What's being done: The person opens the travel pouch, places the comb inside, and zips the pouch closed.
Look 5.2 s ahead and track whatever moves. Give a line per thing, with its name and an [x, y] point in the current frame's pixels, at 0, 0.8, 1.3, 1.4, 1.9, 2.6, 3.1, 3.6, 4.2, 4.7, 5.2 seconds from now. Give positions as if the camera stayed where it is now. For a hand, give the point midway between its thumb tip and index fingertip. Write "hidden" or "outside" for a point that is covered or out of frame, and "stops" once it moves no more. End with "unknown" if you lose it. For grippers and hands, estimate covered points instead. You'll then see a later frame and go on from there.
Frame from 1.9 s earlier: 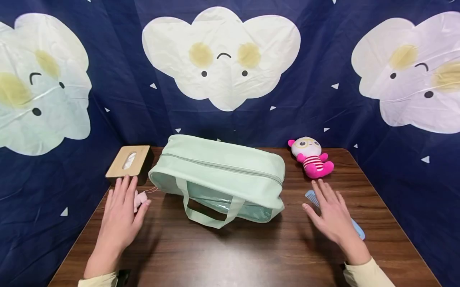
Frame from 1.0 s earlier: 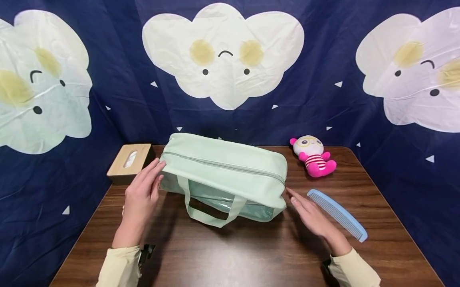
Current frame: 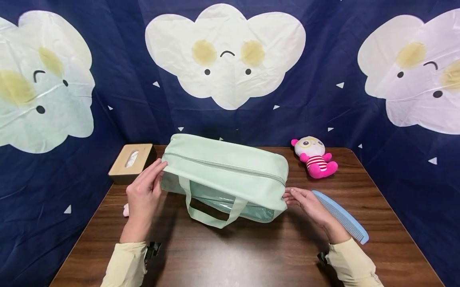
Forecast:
right hand: [281, 191] [281, 196] [285, 194] [285, 194] [288, 189] [288, 183] [283, 179] [283, 178] [275, 175] [266, 173] [260, 173]

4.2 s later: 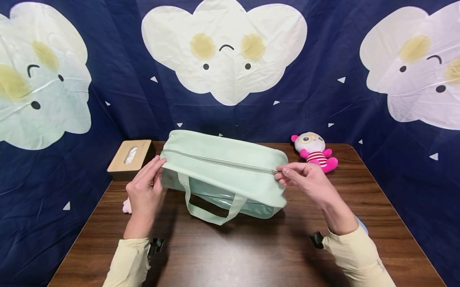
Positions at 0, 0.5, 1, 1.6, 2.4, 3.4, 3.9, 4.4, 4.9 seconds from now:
right hand: [274, 171] [266, 169] [260, 169] [255, 168] [240, 161] [219, 155] [209, 152] [199, 149] [191, 146]

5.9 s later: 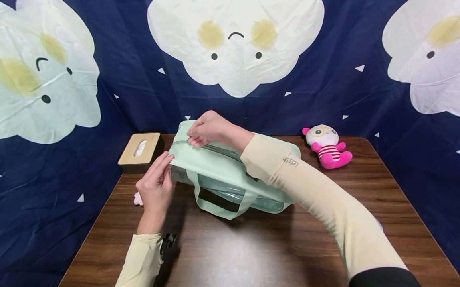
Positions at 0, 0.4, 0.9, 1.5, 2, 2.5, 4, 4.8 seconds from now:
light blue comb: hidden [344, 201] [344, 201] [344, 201] [344, 201] [344, 201] [345, 202] [336, 189]
right hand: [182, 135] [177, 136] [188, 134] [283, 135] [338, 171] unknown

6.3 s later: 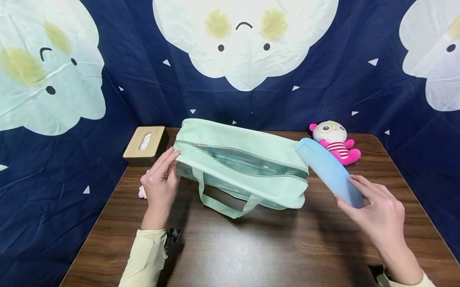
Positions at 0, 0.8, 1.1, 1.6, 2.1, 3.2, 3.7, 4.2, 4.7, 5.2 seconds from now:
light blue comb: [331, 171] [307, 163] [297, 160] [283, 156] [265, 154] [251, 154] [244, 156] [252, 171] stops
right hand: [340, 187] [320, 175] [311, 170] [297, 164] [283, 163] [265, 163] [259, 165] [245, 158] [215, 149] [200, 147]

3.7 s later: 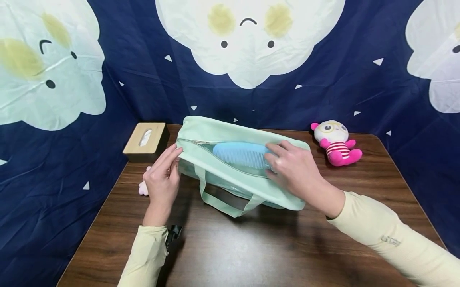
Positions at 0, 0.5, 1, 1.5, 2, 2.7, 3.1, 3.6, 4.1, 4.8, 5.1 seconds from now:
light blue comb: [247, 155] [255, 170] [255, 170] [255, 170] [255, 170] [255, 170] [255, 170] hidden hidden hidden hidden
right hand: [261, 164] [248, 157] [217, 147] [202, 145] [200, 141] [204, 140] [207, 139] [213, 140] [218, 141] [226, 143] [231, 144]

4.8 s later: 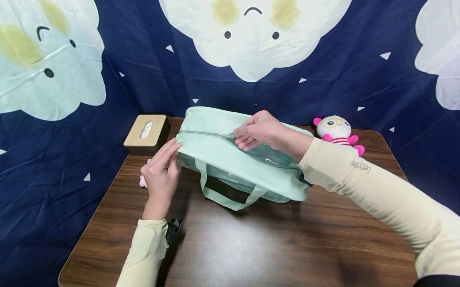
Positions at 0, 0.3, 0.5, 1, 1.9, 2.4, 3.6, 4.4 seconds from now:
right hand: [228, 136] [233, 137] [236, 138] [242, 139] [250, 143] [255, 145] [272, 148] [285, 153]

